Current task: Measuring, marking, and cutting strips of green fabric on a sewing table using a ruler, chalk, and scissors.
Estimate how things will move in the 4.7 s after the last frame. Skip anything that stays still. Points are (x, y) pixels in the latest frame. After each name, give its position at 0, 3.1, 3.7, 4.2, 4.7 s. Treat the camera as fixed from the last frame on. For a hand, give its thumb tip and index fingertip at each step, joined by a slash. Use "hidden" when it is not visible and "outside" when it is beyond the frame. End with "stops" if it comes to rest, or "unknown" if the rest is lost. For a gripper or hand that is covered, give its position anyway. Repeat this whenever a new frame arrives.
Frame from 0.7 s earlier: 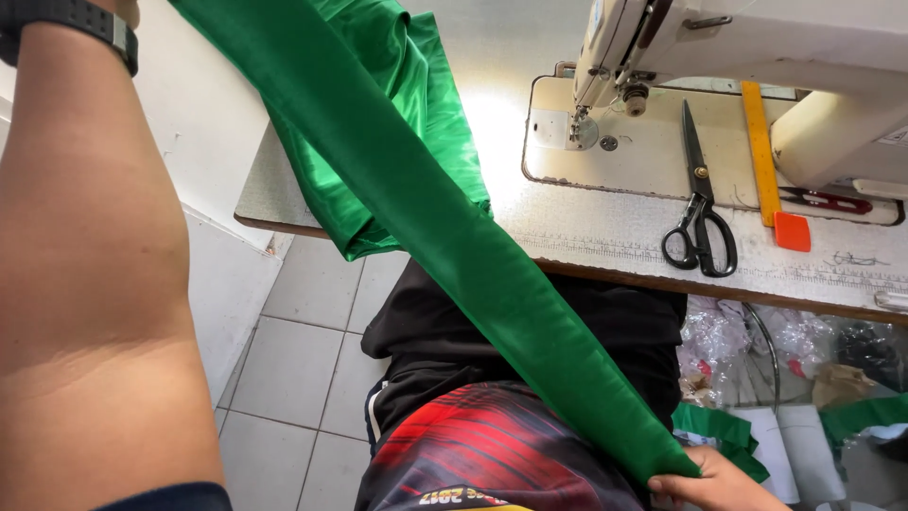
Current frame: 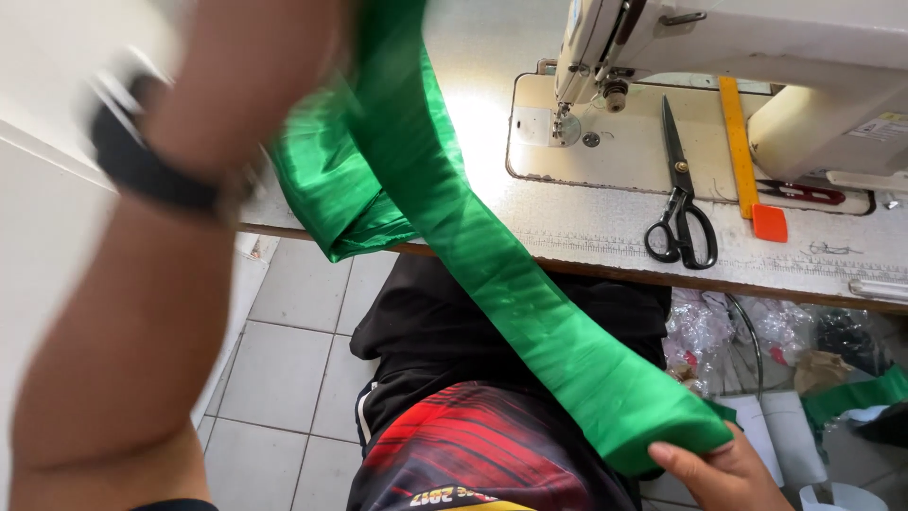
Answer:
long green satin strip: (475, 253) hidden outside hidden hidden
large folded green satin fabric: (340, 170) (340, 170) (340, 170) (340, 170) (360, 59)

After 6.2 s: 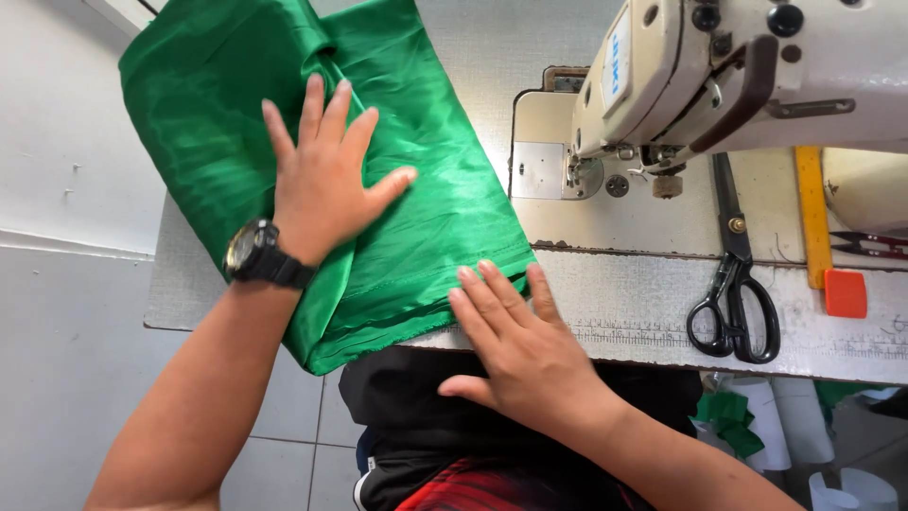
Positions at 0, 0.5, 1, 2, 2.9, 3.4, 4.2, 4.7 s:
yellow ruler: (813, 210) (813, 210) (813, 210) (813, 210) (818, 196) (660, 226) (359, 283) (374, 293)
red-orange tailor's chalk: (846, 294) (846, 294) (846, 294) (880, 284) (878, 247) (778, 301) (612, 391) (581, 361)
left hand: (409, 167)/(373, 107) (436, 68)/(401, 13) (446, 58)/(399, 3) (558, 377)/(549, 284) (625, 469)/(623, 401) (634, 490)/(635, 399) (360, 288)/(380, 250) (387, 295)/(402, 264)
right hand: (436, 391)/(451, 296) (404, 371)/(428, 266) (417, 397)/(440, 297) (894, 295)/(903, 265) (829, 257)/(837, 280) unknown

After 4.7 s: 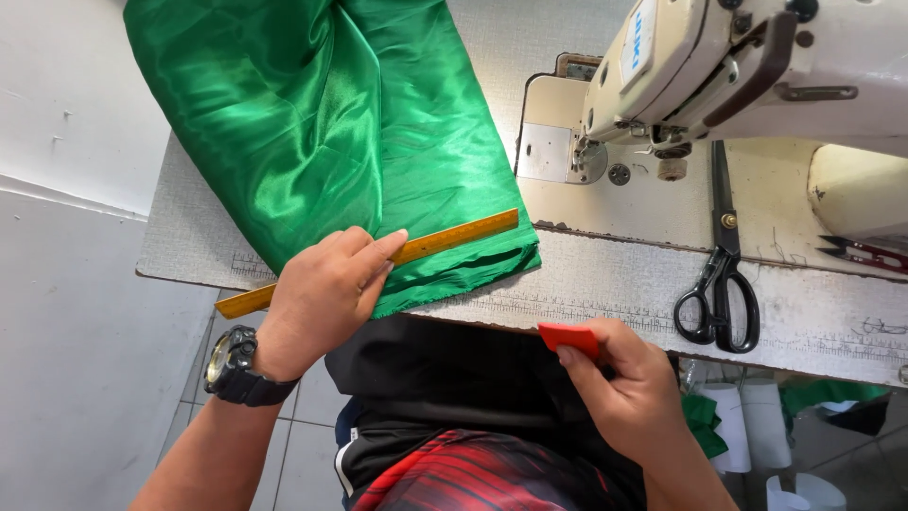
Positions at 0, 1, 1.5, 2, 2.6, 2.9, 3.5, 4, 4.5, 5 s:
yellow ruler: (372, 261) (376, 260) (377, 265) (382, 296) (383, 314) (400, 325) (354, 267) (364, 238) (375, 250) (375, 252)
red-orange tailor's chalk: (569, 339) (430, 286) (463, 308) (536, 305) (548, 299) (576, 294) (518, 301) (515, 311) (510, 309) (461, 244)
left hand: (384, 264)/(402, 234) (391, 257)/(410, 232) (407, 272)/(400, 228) (388, 310)/(394, 283) (396, 336)/(411, 276) (429, 350)/(435, 299) (383, 267)/(394, 234) (394, 238)/(407, 211) (401, 246)/(412, 222) (396, 247)/(406, 222)
right hand: (566, 353)/(566, 344) (442, 308)/(441, 266) (473, 332)/(472, 274) (542, 326)/(520, 272) (546, 334)/(530, 267) (577, 321)/(561, 253) (524, 319)/(496, 271) (526, 327)/(499, 274) (523, 329)/(501, 274) (479, 270)/(498, 220)

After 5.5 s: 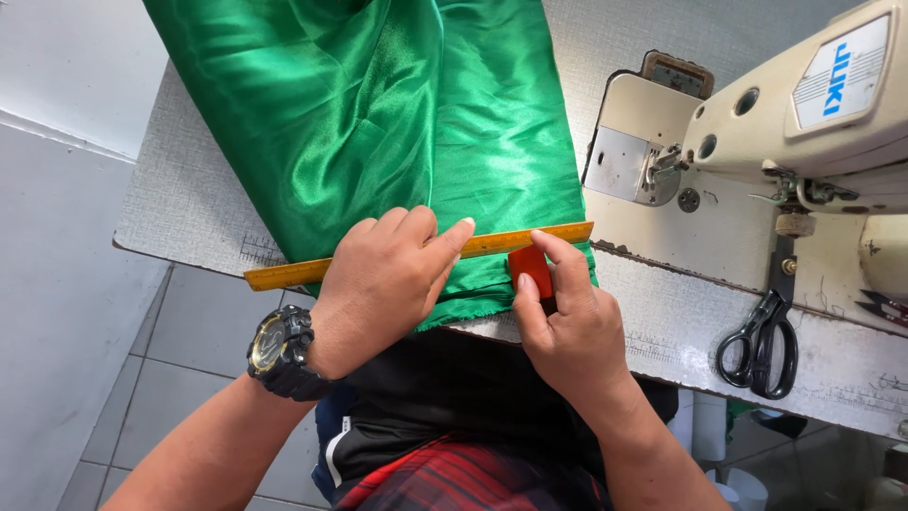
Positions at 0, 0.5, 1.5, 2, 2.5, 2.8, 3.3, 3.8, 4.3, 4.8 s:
yellow ruler: (420, 255) (422, 250) (391, 107) (390, 104) (386, 104) (390, 101) (377, 66) outside outside outside
red-orange tailor's chalk: (529, 271) (521, 263) (577, 284) (542, 184) (494, 108) (491, 102) (530, 215) (503, 261) (500, 261) outside
left hand: (450, 249)/(467, 222) (453, 248)/(470, 219) (422, 112)/(440, 76) (421, 105)/(436, 78) (418, 102)/(434, 83) (424, 100)/(440, 78) (416, 56)/(428, 38) outside outside outside
right hand: (528, 285)/(538, 240) (519, 271)/(526, 233) (573, 302)/(582, 246) (538, 195)/(547, 146) (492, 120)/(498, 74) (485, 119)/(495, 74) (523, 232)/(533, 172) (498, 279)/(503, 227) (496, 278)/(499, 226) outside

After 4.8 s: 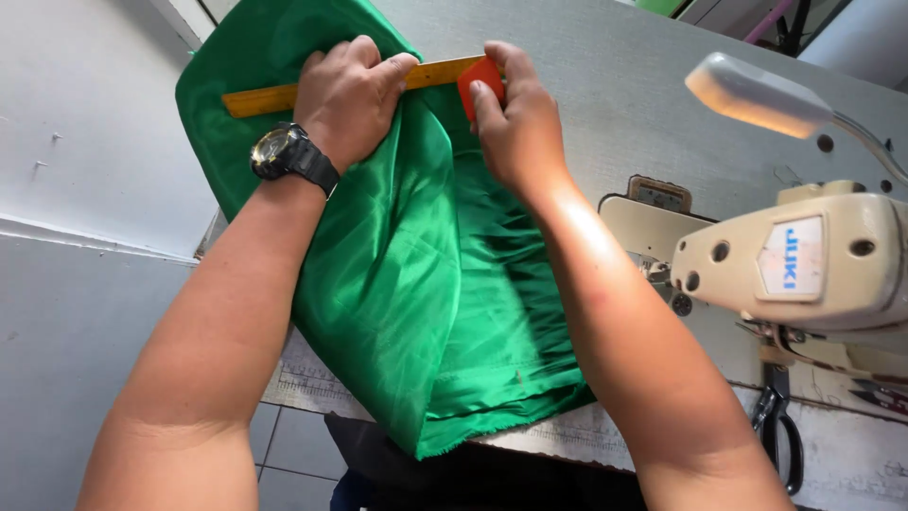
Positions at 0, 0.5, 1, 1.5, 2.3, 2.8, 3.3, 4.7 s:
yellow ruler: (376, 84) (368, 83) (370, 85) (404, 199) (508, 351) (504, 342) (501, 341) (471, 225)
red-orange tailor's chalk: (480, 85) (464, 84) (464, 71) (629, 351) (625, 339) (520, 233) (504, 229) (561, 376)
left hand: (404, 73)/(414, 59) (404, 76)/(408, 63) (400, 76)/(410, 63) (411, 108)/(369, 106) (532, 410)/(514, 309) (524, 408)/(498, 283) (526, 409)/(493, 285) (496, 284)/(459, 165)
right hand: (480, 89)/(485, 49) (465, 85)/(463, 53) (463, 83)/(465, 57) (628, 357)/(643, 317) (630, 353)/(637, 303) (535, 248)/(519, 203) (513, 238)/(507, 202) (564, 396)/(567, 351)

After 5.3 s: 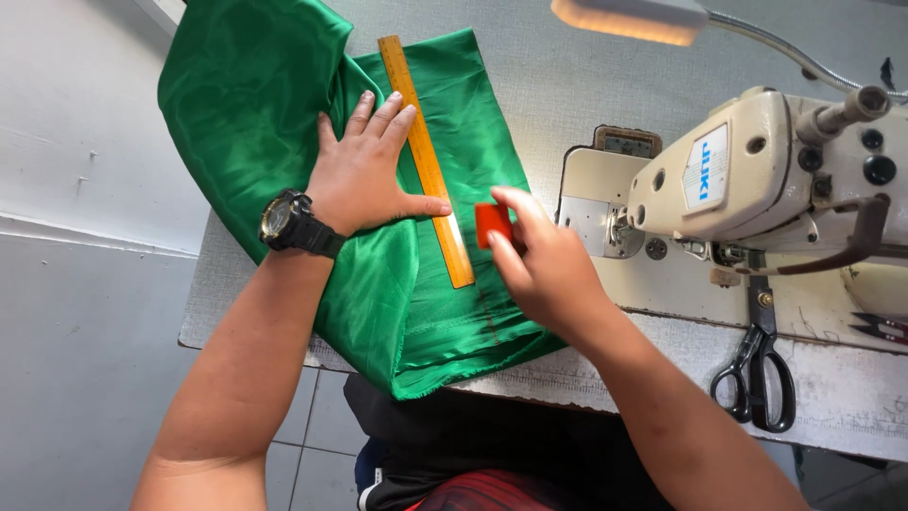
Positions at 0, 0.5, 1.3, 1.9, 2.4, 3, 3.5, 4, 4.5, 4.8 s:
large folded green satin fabric: (355, 185) (355, 185) (355, 185) (355, 185) (355, 185) (355, 185) (355, 185) (355, 185) (379, 191) (367, 172)
yellow ruler: (426, 162) (425, 160) (417, 160) (426, 167) (399, 102) (544, 285) (856, 333) (843, 309) stops
red-orange tailor's chalk: (492, 226) (462, 201) (383, 5) hidden hidden hidden hidden (885, 402) stops
black tailor's scissors: (760, 332) (760, 332) (760, 332) (760, 332) (760, 332) (760, 332) (760, 332) (760, 332) (773, 349) (691, 436)
left hand: (451, 214)/(412, 107) (452, 213)/(410, 112) (454, 213)/(406, 104) (455, 211)/(412, 103) (474, 219)/(486, 164) (422, 230)/(373, 155) (448, 217)/(399, 141) (455, 216)/(406, 141) (460, 249)/(424, 171) (451, 219)/(410, 146)
right hand: (497, 242)/(495, 200) (468, 216)/(464, 179) (397, 10)/outside (460, 238)/(470, 218) (476, 238)/(486, 225) (629, 368)/(622, 370) (877, 398)/(882, 389) (763, 394)/(785, 367) (761, 414)/(776, 364) outside/(715, 452)

